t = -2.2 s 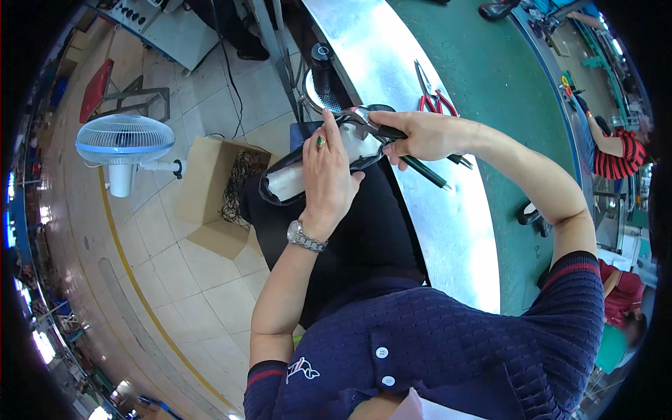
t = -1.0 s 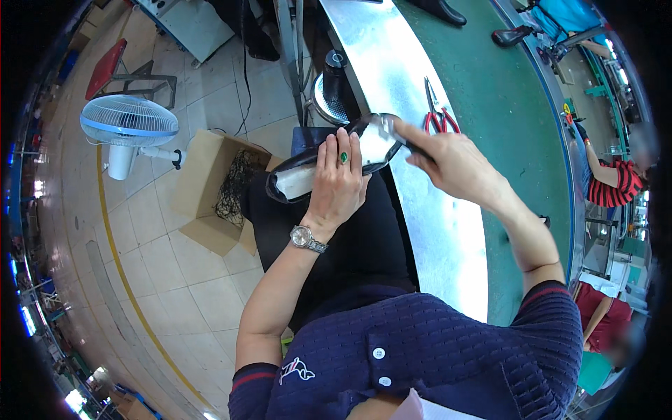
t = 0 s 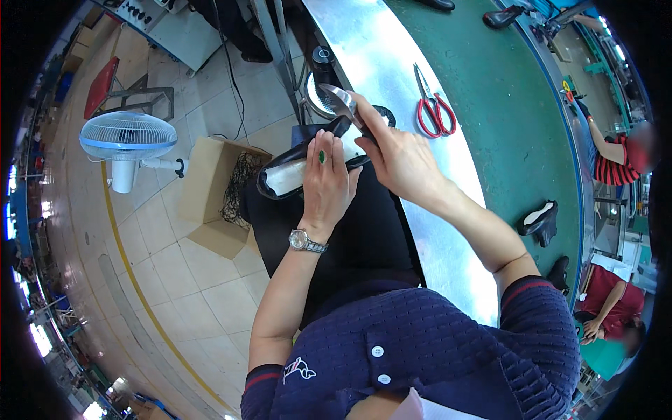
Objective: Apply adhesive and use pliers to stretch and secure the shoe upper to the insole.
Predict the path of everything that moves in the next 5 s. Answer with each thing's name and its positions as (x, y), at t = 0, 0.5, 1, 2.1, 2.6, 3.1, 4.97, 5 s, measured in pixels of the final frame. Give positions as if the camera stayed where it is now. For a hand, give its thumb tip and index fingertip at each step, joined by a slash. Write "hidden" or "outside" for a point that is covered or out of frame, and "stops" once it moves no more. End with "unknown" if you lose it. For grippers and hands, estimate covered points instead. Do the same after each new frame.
black leather ankle boot: (318, 161) (322, 161) (322, 164) (327, 163) (325, 162) (323, 165) (298, 222) (300, 223)
green-handled lasting pliers: (362, 126) (402, 154) (404, 155) (404, 140) (406, 112) (391, 145) (296, 259) (295, 261)
left hand: (355, 169)/(338, 136) (369, 168)/(347, 103) (368, 170)/(360, 111) (374, 165)/(364, 135) (376, 165)/(363, 139) (378, 169)/(365, 143) (278, 248)/(289, 217) (280, 248)/(287, 217)
right hand: (367, 147)/(357, 100) (396, 146)/(383, 136) (396, 158)/(392, 135) (398, 137)/(395, 101) (393, 128)/(401, 85) (386, 152)/(377, 108) (338, 237)/(291, 268) (337, 237)/(287, 268)

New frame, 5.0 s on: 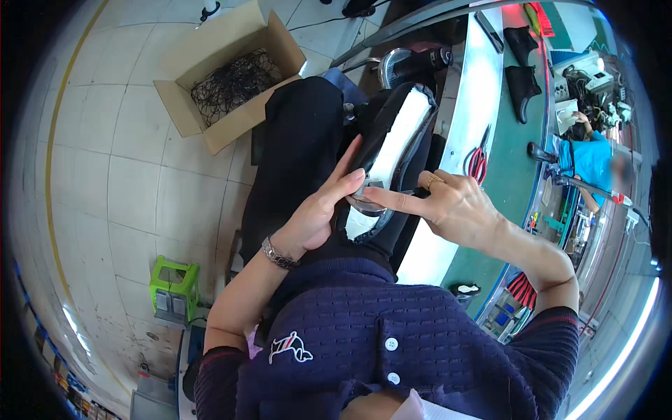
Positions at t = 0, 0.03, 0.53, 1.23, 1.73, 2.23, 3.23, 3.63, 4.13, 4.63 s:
black leather ankle boot: (391, 160) (392, 162) (387, 160) (385, 164) (387, 158) (380, 157) (401, 154) (390, 192) (393, 201) (396, 194)
green-handled lasting pliers: (404, 196) (405, 198) (397, 183) (410, 200) (414, 222) (373, 264) (443, 225) (458, 223) stops
left hand: (355, 166)/(364, 144) (358, 168)/(364, 143) (370, 190)/(358, 142) (342, 183)/(353, 147) (356, 191)/(348, 152) (365, 238)/(361, 213) (400, 210)/(387, 132) (359, 233)/(372, 169) (388, 194)/(357, 89) (409, 165)/(398, 116)
right hand: (426, 202)/(368, 199) (426, 202)/(369, 198) (407, 197)/(373, 151) (430, 207)/(383, 185) (437, 226)/(381, 209) (392, 243)/(344, 237) (435, 232)/(447, 215) (429, 229)/(412, 200) (389, 268)/(399, 233) (396, 250)/(420, 212)

